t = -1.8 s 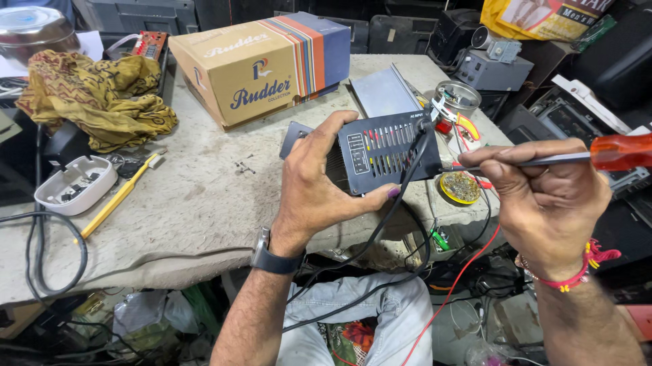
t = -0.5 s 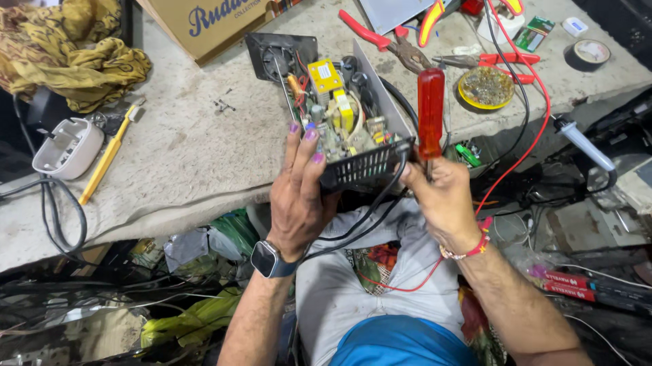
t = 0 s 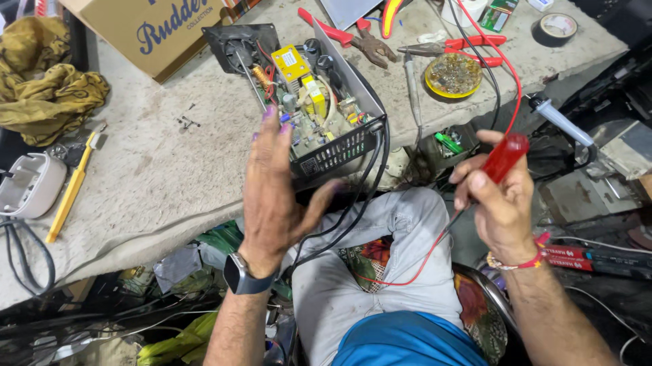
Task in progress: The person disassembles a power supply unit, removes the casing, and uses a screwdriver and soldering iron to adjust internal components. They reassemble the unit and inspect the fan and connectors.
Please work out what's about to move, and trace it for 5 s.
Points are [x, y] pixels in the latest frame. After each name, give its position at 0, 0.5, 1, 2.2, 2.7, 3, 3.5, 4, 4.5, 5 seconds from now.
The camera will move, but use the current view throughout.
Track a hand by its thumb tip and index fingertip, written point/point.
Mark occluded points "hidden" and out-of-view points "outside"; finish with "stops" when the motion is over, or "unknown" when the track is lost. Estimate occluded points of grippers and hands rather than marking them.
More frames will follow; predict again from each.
open power supply unit: [311, 107] [305, 95] [309, 91] [314, 117] [319, 110] [322, 107] [326, 101] [329, 99] [329, 99] [336, 102]
red-handled screwdriver: [484, 183] [550, 215] [488, 219] [437, 232] [439, 235] [446, 247] [392, 257] [389, 255] [387, 260] [391, 272]
left hand: [336, 176]/[288, 123] [355, 135]/[350, 77] [349, 116]/[351, 61] [344, 34]/[323, 24] [342, 34]/[327, 24] unknown
right hand: [471, 173]/[469, 149] [573, 218]/[604, 212] [528, 250]/[562, 245] [440, 264]/[443, 229] [457, 264]/[450, 236] [457, 279]/[468, 249] [406, 283]/[409, 257] [400, 284]/[404, 258] [397, 290]/[402, 265] [403, 299]/[390, 264]

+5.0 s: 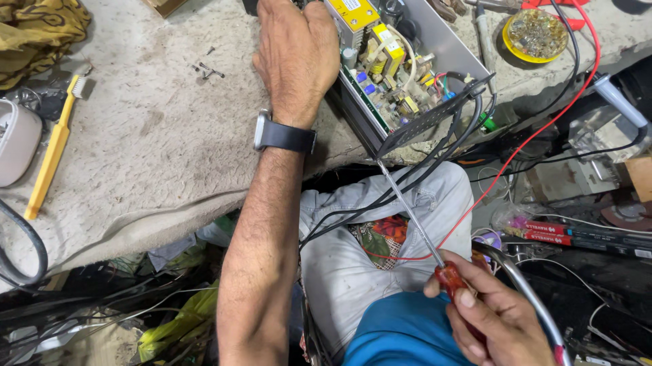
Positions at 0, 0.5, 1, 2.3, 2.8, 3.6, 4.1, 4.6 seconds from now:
open power supply unit: [395, 66] [391, 67] [368, 59] [310, 104] [317, 99] [315, 103] [316, 103] [307, 112]
red-handled screwdriver: [439, 261] [431, 262] [443, 260] [484, 2] stops
left hand: [314, 5]/outside [309, 15]/outside outside [285, 208]/[160, 112] [218, 164]/[176, 33] [225, 139]/[176, 55] [226, 134]/[173, 48] [231, 147]/[198, 79]
right hand: [461, 293]/[440, 254] [456, 274]/[430, 303] [473, 272]/[451, 293] [399, 85]/[395, 61] [415, 96]/[413, 72] [249, 48]/[233, 32] [249, 45]/[233, 36] outside

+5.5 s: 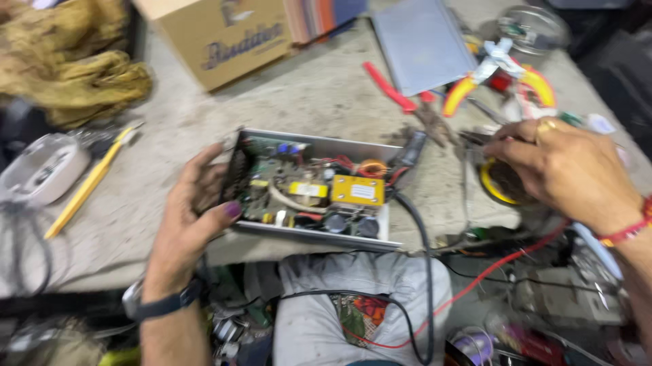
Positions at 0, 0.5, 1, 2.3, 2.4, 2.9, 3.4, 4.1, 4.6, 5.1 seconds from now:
open power supply unit: [314, 191] [320, 191] [318, 195] [305, 200] stops
grey soldering iron with black cord: [468, 185] [457, 192] hidden [256, 198] [254, 197] [256, 199] [256, 197] [255, 199] stops
left hand: [238, 207]/[223, 145] [246, 204]/[226, 145] [251, 202]/[229, 145] [253, 208]/[233, 146] stops
right hand: [528, 168]/[506, 152] [496, 175]/[465, 164] unknown

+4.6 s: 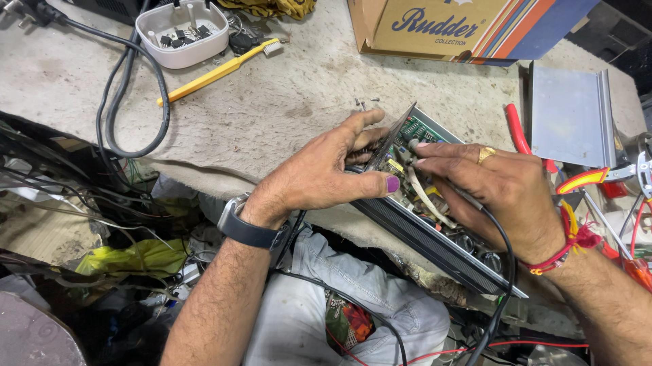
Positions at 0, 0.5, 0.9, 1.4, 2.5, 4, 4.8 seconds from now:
grey soldering iron with black cord: [441, 181] [434, 183] [442, 181] [446, 185] [438, 183] [468, 170] [434, 169]
left hand: [391, 187]/[375, 112] [388, 187]/[375, 111] [390, 187]/[378, 113] [388, 188]/[380, 114] [389, 188]/[380, 111] [387, 186]/[391, 107] [388, 188]/[391, 109]
right hand: [436, 182]/[424, 163] [437, 190]/[418, 169] [437, 180]/[424, 162] [445, 186]/[426, 170] [436, 191]/[421, 170] [446, 165]/[447, 150] [419, 175]/[434, 163]

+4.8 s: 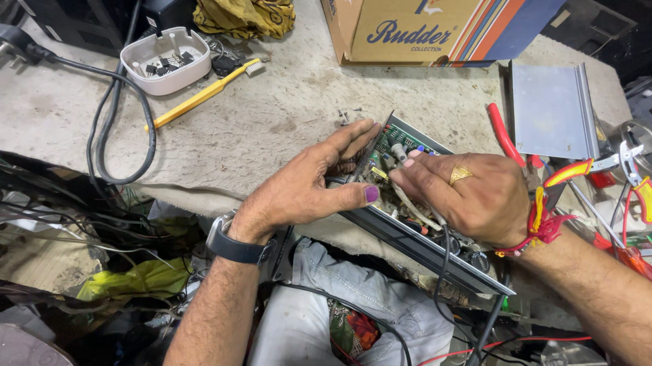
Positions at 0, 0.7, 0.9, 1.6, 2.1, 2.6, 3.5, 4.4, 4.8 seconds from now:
grey soldering iron with black cord: [413, 175] [405, 173] [407, 173] [429, 193] [436, 185] [426, 184] [501, 150] [454, 86] [440, 79]
left hand: [370, 196]/[369, 120] [370, 198]/[372, 122] [369, 199]/[373, 123] [368, 195]/[370, 121] [371, 193]/[371, 119] [374, 197]/[371, 122] [367, 193]/[368, 123] [378, 137]/[366, 132] [380, 130]/[361, 134]
right hand: [399, 181]/[412, 169] [394, 180]/[408, 171] [396, 178]/[408, 169] [413, 183]/[413, 166] [406, 167]/[416, 160] [399, 160]/[412, 160] [448, 148]/[447, 131] [426, 110]/[447, 88] [415, 105]/[430, 94]

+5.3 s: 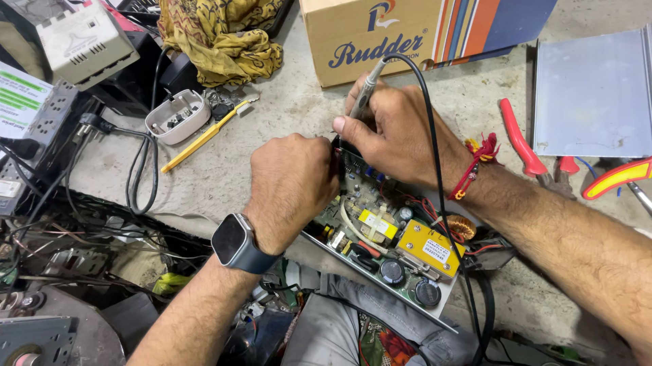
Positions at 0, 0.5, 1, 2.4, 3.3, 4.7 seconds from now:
grey soldering iron with black cord: [362, 99] [365, 96] [366, 106] [376, 96] [381, 94] [378, 102]
right hand: [341, 125]/[353, 117] [344, 123]/[357, 118] [346, 124]/[360, 117] [349, 120]/[363, 122] [353, 113]/[364, 112] [349, 128]/[362, 129]

